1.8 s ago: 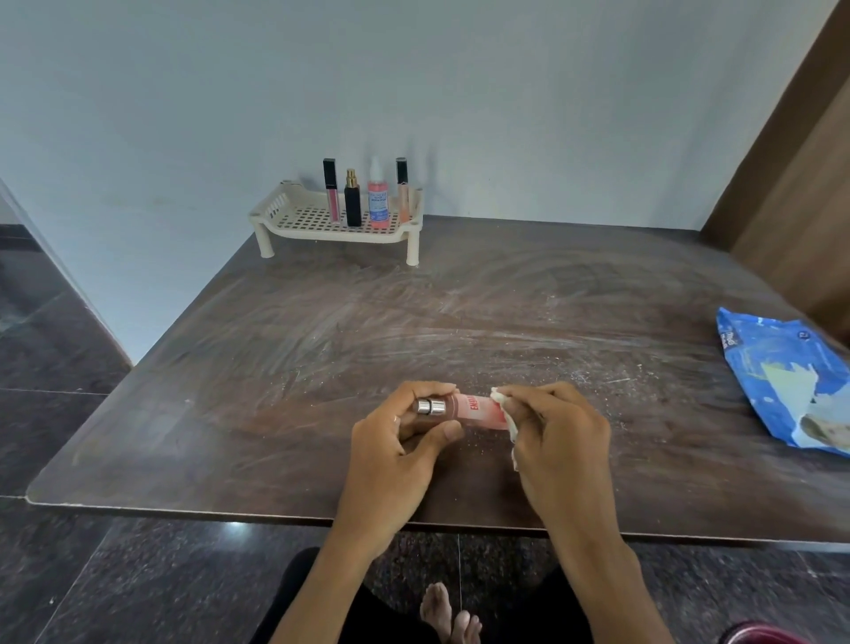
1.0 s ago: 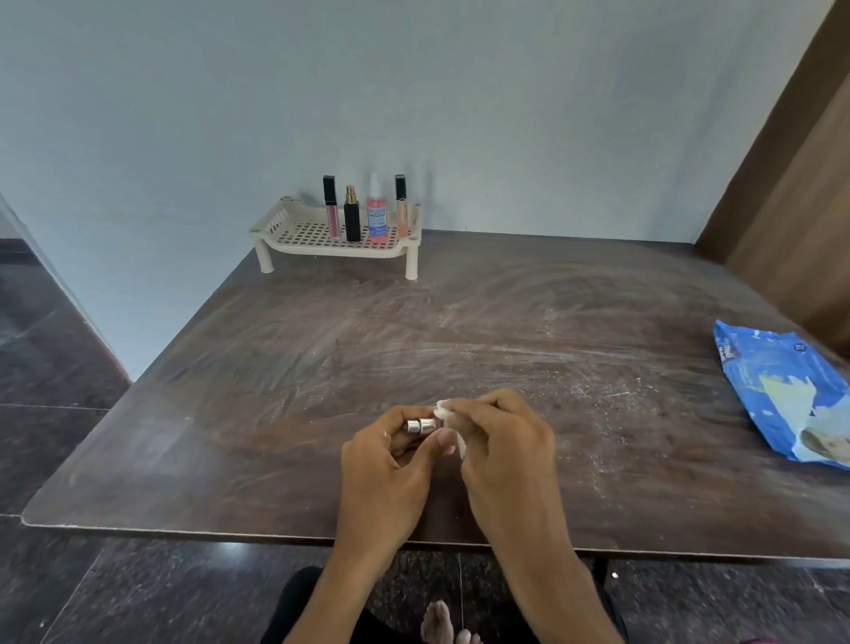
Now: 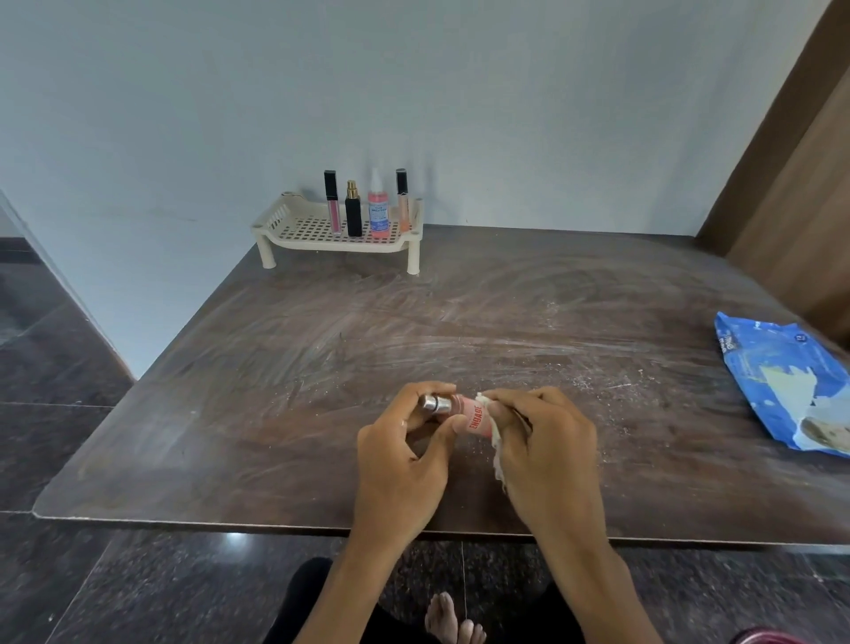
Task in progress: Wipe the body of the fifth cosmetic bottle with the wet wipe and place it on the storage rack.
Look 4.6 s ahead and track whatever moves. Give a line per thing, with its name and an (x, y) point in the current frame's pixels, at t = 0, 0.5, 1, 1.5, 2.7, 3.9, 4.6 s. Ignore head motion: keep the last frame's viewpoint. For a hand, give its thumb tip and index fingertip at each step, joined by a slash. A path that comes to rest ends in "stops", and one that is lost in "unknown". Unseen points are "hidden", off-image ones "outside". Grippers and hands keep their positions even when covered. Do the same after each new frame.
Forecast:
white wet wipe: (493, 430) (496, 412) (477, 400) (471, 405) (485, 415) (478, 403) (466, 390)
left hand: (470, 414)/(458, 390) (477, 410)/(466, 368) (466, 415)/(463, 374) (459, 414)/(470, 376) (463, 411)/(477, 391) (471, 405)/(474, 385) (459, 398)/(477, 392)
right hand: (495, 401)/(484, 388) (510, 390)/(502, 373) (482, 373)/(466, 355) (476, 372)/(459, 358) (493, 389)/(478, 375) (487, 380)/(471, 362) (484, 362)/(470, 352)

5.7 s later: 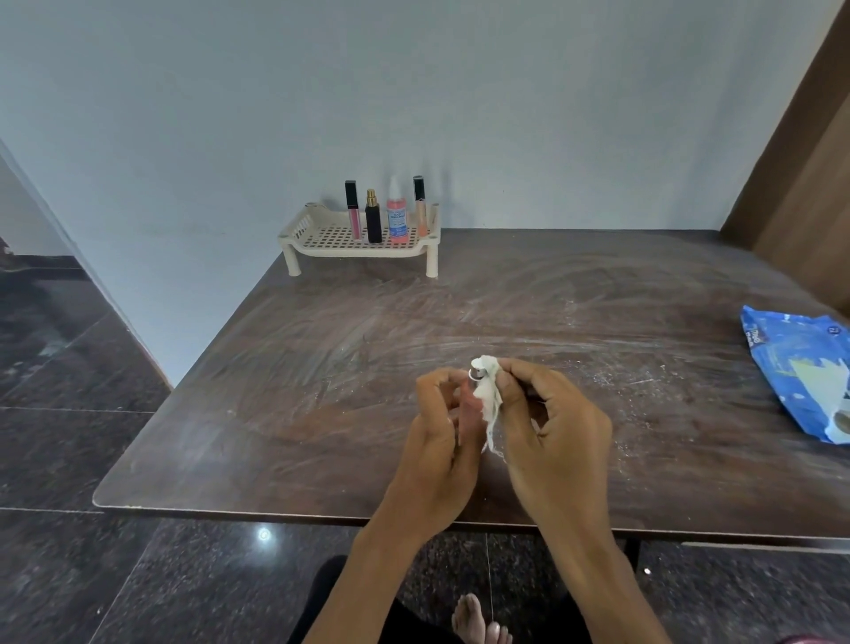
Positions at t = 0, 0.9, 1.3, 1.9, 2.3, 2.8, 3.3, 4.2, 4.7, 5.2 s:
pink spray bottle with silver top: (473, 405) (469, 402) (468, 404) (437, 366) (432, 366) (439, 370) (427, 360) (462, 414) (451, 408) (459, 404)
white wet wipe: (489, 393) (483, 390) (478, 379) (480, 422) (472, 425) (492, 407) (479, 415) (469, 388) (463, 401) (470, 392)
left hand: (476, 399)/(481, 385) (473, 398)/(475, 376) (465, 399)/(482, 380) (435, 372)/(426, 331) (441, 371)/(433, 334) (438, 377)/(435, 337) (430, 362)/(423, 322) (461, 408)/(466, 365) (449, 402)/(460, 374) (461, 404)/(459, 373)
right hand: (504, 375)/(492, 360) (492, 366)/(472, 360) (488, 355)/(471, 352) (478, 411)/(469, 402) (482, 410)/(462, 405) (486, 414)/(472, 395) (474, 420)/(455, 402) (482, 370)/(468, 353) (466, 378)/(453, 363) (473, 355)/(460, 347)

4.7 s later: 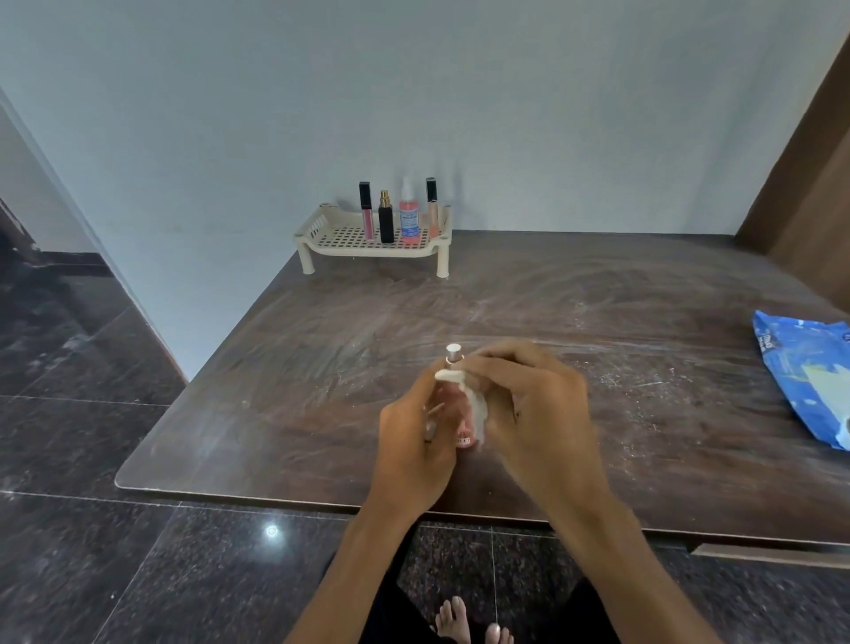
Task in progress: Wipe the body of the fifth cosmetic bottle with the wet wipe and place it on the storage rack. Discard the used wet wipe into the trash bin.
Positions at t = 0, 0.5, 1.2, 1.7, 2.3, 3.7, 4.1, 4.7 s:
pink spray bottle with silver top: (458, 404) (467, 401) (463, 395) (387, 318) (328, 207) (338, 210) stops
white wet wipe: (470, 396) (477, 387) (479, 393) (481, 360) (468, 385) hidden (481, 381) (840, 526)
left hand: (457, 398)/(467, 370) (468, 400)/(467, 369) (468, 398)/(472, 362) (400, 318)/(383, 295) (324, 192)/(313, 192) unknown
right hand: (473, 373)/(461, 358) (480, 351)/(468, 343) (489, 382)/(476, 371) (488, 355)/(475, 351) (467, 378)/(462, 376) unknown

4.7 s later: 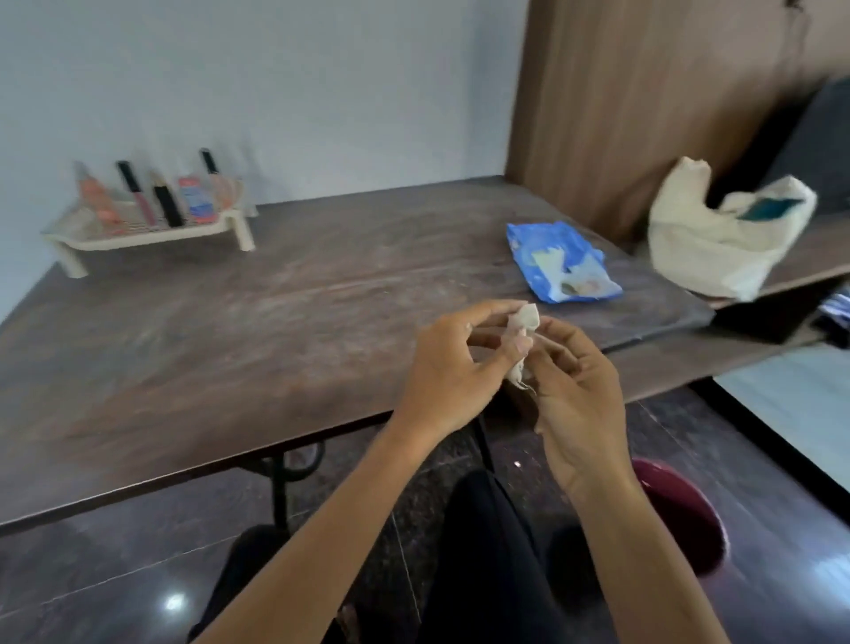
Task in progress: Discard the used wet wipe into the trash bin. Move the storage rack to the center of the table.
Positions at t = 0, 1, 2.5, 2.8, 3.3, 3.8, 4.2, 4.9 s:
white wet wipe: (522, 340) (712, 457) (689, 400) hidden hidden hidden hidden hidden
cream plastic storage rack: (151, 223) (151, 223) (151, 223) (151, 223) (151, 223) (151, 223) (156, 215) (162, 204)
left hand: (530, 333)/(529, 302) (689, 458)/(696, 478) (714, 444)/(691, 426) (667, 332)/(648, 304) (318, 250)/(310, 241) (26, 193)/(15, 197) (26, 218)/(58, 227) (46, 214)/(75, 210)
right hand: (520, 337)/(519, 320) (705, 475)/(710, 473) (700, 464)/(720, 450) (633, 388)/(692, 345) (349, 253)/(396, 226) (218, 179)/(257, 175) (232, 185)/(231, 201) (242, 184)/(232, 186)

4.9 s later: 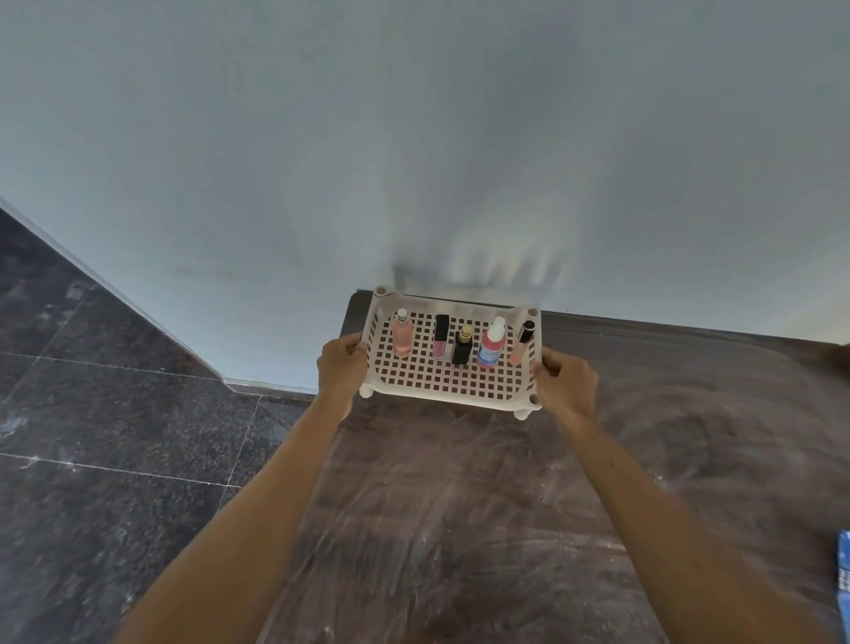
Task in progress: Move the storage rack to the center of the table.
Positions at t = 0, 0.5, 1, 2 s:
pink spray bottle with silver top: (402, 333) (475, 388) (536, 471) (561, 531)
cream plastic storage rack: (452, 355) (529, 410) (598, 494) (632, 556)
left hand: (356, 349)/(375, 338) (423, 399)/(442, 388) (474, 479)/(486, 462) (539, 497)/(509, 439)
right hand: (542, 365)/(527, 356) (637, 425)/(612, 416) (713, 516)/(693, 497) (786, 530)/(802, 491)

